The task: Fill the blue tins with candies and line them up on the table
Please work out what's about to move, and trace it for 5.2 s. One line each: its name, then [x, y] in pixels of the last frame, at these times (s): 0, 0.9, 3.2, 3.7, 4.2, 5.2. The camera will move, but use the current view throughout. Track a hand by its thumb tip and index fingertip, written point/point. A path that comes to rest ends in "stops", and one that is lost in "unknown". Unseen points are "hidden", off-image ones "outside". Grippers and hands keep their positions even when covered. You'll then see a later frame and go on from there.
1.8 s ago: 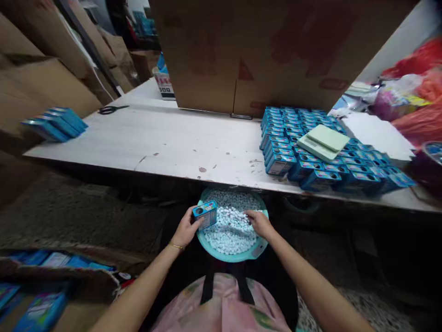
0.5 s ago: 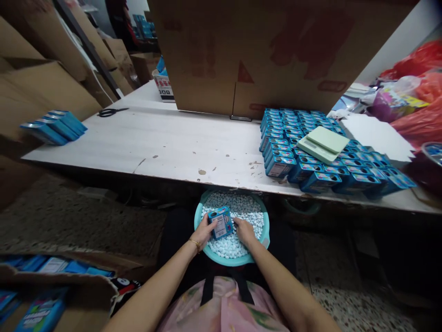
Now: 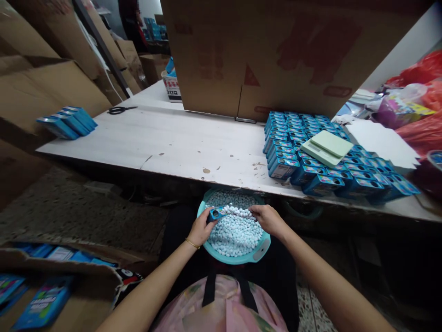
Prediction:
blue candy tin: [216, 215] [240, 195] hidden hidden [199, 228] [216, 218]
narrow metal scoop: [239, 212] [254, 223] hidden hidden hidden [247, 217]
left hand: [216, 221]/[215, 209] [235, 202]/[235, 189] unknown
right hand: [254, 214]/[248, 216] [273, 228]/[265, 228] unknown

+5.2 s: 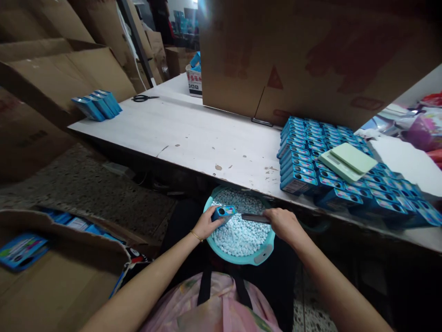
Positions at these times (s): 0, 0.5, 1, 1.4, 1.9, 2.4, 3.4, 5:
blue candy tin: [224, 214] [225, 222] [220, 211] [227, 215] [224, 219] [214, 213] [223, 220] [225, 219]
narrow metal scoop: [255, 219] [244, 226] [245, 214] [244, 215] [246, 227] [245, 220] [245, 228] [241, 224]
right hand: [273, 220]/[266, 221] [246, 225]/[242, 226] [259, 218]/[252, 218] [256, 215]/[252, 217] [256, 229]/[250, 228] [255, 223]/[251, 222] [256, 228]/[250, 227] [246, 227]/[241, 225]

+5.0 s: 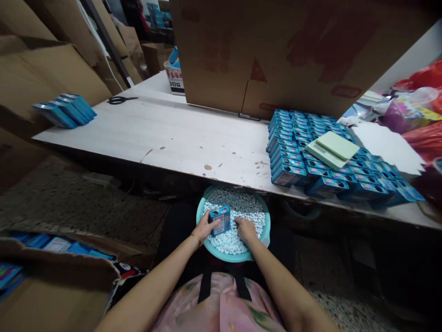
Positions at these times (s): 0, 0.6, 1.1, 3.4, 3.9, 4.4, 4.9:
blue candy tin: [220, 219] [215, 218] [219, 217] [253, 156] stops
blue candy tin: [6, 275] [6, 275] [6, 275] outside [63, 319] [76, 276] [203, 214]
narrow metal scoop: [236, 222] [235, 217] [240, 222] hidden hidden [237, 234] [237, 216]
left hand: [220, 221]/[217, 212] [216, 224]/[217, 210] [214, 226]/[219, 213] [8, 290]/[13, 275] outside/[54, 320] [49, 300]/[33, 287] [205, 222]/[202, 210]
right hand: [242, 225]/[237, 224] [253, 220]/[247, 223] [260, 225]/[251, 225] unknown

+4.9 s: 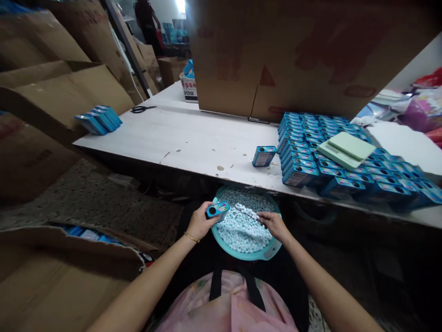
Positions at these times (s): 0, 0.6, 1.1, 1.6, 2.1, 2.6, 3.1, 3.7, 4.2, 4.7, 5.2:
blue candy tin: [217, 210] [235, 214] [229, 213] [227, 211] [229, 209] [241, 215] [233, 215] [229, 209] [236, 212] [233, 217] [228, 210]
narrow metal scoop: [249, 214] [247, 212] [262, 222] [248, 217] [255, 210] [255, 214] [249, 220] [254, 211] [252, 211] [248, 220] [252, 212]
left hand: [219, 217]/[216, 206] [236, 219]/[237, 209] [231, 212]/[225, 206] [228, 213]/[223, 205] [232, 215]/[229, 204] [240, 221]/[241, 209] [234, 212]/[228, 206] [230, 215]/[228, 205] [235, 218]/[235, 207] [234, 212]/[228, 206] [230, 216]/[228, 203]
right hand: [259, 218]/[254, 216] [258, 211]/[256, 212] [273, 222]/[267, 224] [257, 219]/[251, 219] [270, 212]/[264, 213] [265, 215]/[260, 218] [257, 222]/[253, 222] [268, 214]/[261, 214] [270, 211]/[265, 213] [251, 222]/[244, 221] [266, 215]/[258, 215]

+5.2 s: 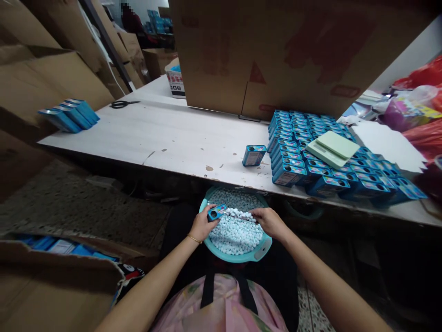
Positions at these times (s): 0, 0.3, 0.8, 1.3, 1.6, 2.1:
narrow metal scoop: [241, 215] [238, 216] [244, 225] [238, 219] [239, 219] [242, 218]
left hand: [218, 220]/[216, 207] [224, 223]/[225, 209] [221, 217]/[216, 209] [211, 217]/[207, 207] [221, 223]/[221, 210] [220, 225]/[222, 211]

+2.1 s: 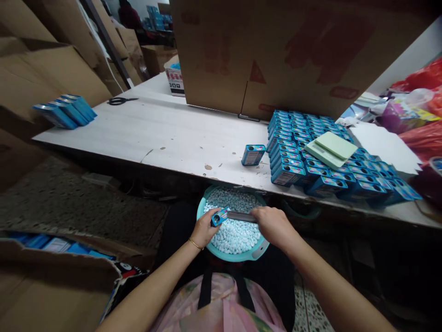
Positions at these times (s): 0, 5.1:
cardboard box of blue tins: [59, 244] outside
left hand: [219, 224]/[222, 210] [103, 303]/[105, 299]

